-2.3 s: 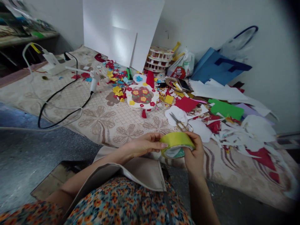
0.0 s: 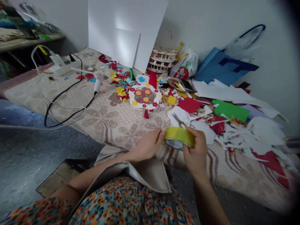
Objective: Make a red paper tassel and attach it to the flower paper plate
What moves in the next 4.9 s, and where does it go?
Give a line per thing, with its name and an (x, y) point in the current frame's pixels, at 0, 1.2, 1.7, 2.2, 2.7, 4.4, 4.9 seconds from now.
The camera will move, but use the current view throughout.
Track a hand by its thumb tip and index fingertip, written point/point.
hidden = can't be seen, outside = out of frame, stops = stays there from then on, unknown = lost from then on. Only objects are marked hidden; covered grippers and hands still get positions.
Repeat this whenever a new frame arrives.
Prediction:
yellowish tape roll: (179, 137) (181, 140) (185, 139) (179, 144) (186, 142) (182, 150) (184, 151)
gold-handled scissors: (180, 122) (180, 122) (180, 122) (180, 122) (180, 122) (205, 150) (209, 151)
left hand: (164, 133)/(161, 140) (169, 135)/(163, 141) (173, 127)/(170, 131) (169, 131)/(167, 136) (176, 128)/(175, 132) (193, 131)/(182, 136) (194, 132)/(184, 136)
right hand: (186, 142)/(186, 130) (188, 145)/(188, 134) (184, 145)/(192, 136) (180, 151)/(184, 140) (199, 139)/(193, 134) (202, 163)/(211, 156) (204, 161)/(205, 155)

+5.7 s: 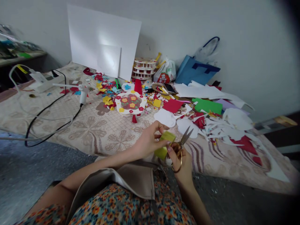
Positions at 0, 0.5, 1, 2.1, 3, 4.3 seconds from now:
yellowish tape roll: (165, 144) (165, 145) (165, 144) (164, 145) (163, 145) (188, 126)
gold-handled scissors: (180, 146) (180, 146) (180, 147) (181, 147) (178, 148) (198, 125)
piece of clear tape: hidden hidden hidden (157, 125) (156, 122) (151, 122)
left hand: (170, 143)/(162, 135) (167, 141)/(164, 135) (168, 141)/(165, 133) (158, 129)/(156, 121) (162, 137)/(158, 120) (154, 131)/(151, 122)
right hand: (167, 147)/(168, 150) (167, 147)/(169, 151) (167, 147)/(168, 150) (167, 147)/(169, 150) (165, 148)/(167, 151) (197, 128)/(200, 128)

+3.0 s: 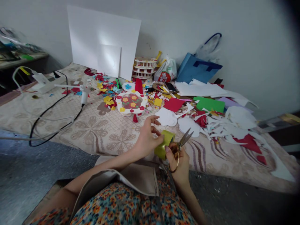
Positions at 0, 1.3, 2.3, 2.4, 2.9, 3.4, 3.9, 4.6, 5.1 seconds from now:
yellowish tape roll: (165, 144) (190, 125) stops
gold-handled scissors: (179, 147) (200, 124) (196, 126) stops
piece of clear tape: (157, 121) (152, 121) (145, 123) (144, 122) (138, 118) (132, 115) (133, 114) (136, 119) (134, 120)
left hand: (163, 136)/(159, 119) (155, 130)/(152, 121) (140, 129)/(138, 121) (138, 129)/(137, 121) (129, 126)/(128, 119) (123, 116)/(125, 118) (127, 115)/(130, 112) (132, 122)/(134, 121) (129, 120)/(131, 122)
right hand: (166, 147)/(168, 150) (198, 127)/(202, 127) (150, 127)/(149, 123) (149, 126)/(146, 123) (150, 120)/(146, 119) (142, 119)/(139, 119) (140, 119)/(138, 120) (142, 122)/(138, 121) (140, 126)/(136, 122)

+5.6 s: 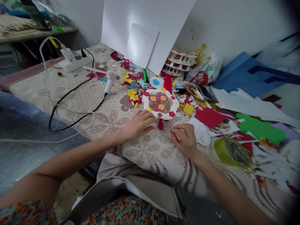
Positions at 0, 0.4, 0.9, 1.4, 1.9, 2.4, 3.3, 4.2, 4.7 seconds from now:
left hand: (155, 127)/(157, 123) (154, 128)/(158, 128) (151, 131)/(145, 131) (157, 134)/(156, 131) stops
right hand: (173, 132)/(171, 132) (178, 127)/(175, 126) (181, 128)/(179, 127) (173, 129)/(170, 128) (169, 126)/(166, 126) (165, 124)/(164, 127) (166, 124)/(164, 126) (165, 127)/(163, 128) (163, 124)/(164, 127)

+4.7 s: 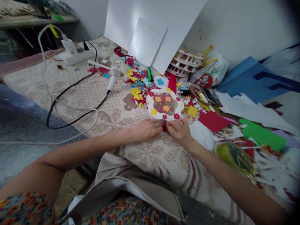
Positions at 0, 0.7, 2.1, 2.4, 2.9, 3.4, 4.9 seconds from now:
gold-handled scissors: (244, 162) (244, 162) (244, 162) (244, 162) (247, 160) (231, 188) (215, 173)
piece of clear tape: (165, 124) (166, 123) (192, 142) (201, 146) (210, 148) (218, 149) (212, 152)
left hand: (161, 135)/(160, 132) (160, 136)/(160, 132) (192, 144)/(185, 144) (202, 147)/(195, 147) (212, 150)/(203, 150) (219, 151)/(211, 150) (214, 153)/(207, 152)
right hand: (168, 126)/(168, 129) (171, 126)/(169, 128) (206, 148)/(208, 146) (243, 156)/(247, 155) (248, 162)/(250, 162) (242, 204)/(210, 182) (213, 177)/(208, 182)

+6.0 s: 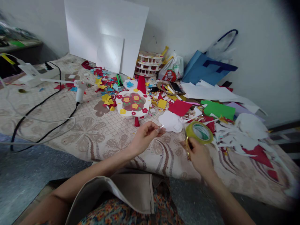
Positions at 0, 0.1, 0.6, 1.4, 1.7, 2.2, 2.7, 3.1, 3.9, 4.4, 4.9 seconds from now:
gold-handled scissors: (187, 144) (197, 135) (204, 134) (202, 137) stops
piece of clear tape: (162, 128) (161, 128) (157, 131) (140, 130) (137, 125) (134, 119) stops
left hand: (161, 129)/(159, 131) (160, 129)/(158, 132) (155, 131)/(153, 133) (140, 128)/(138, 132) (131, 127)/(134, 129) (129, 128)/(130, 127) stops
right hand: (183, 141)/(186, 148) (194, 137)/(197, 141) (205, 136)/(207, 137) (147, 132)/(142, 130) (146, 127)/(142, 126) (140, 121)/(139, 122) (138, 121)/(137, 121) (138, 121)/(136, 120) (138, 119)/(138, 122) (137, 119)/(137, 121) (139, 120)/(137, 119)

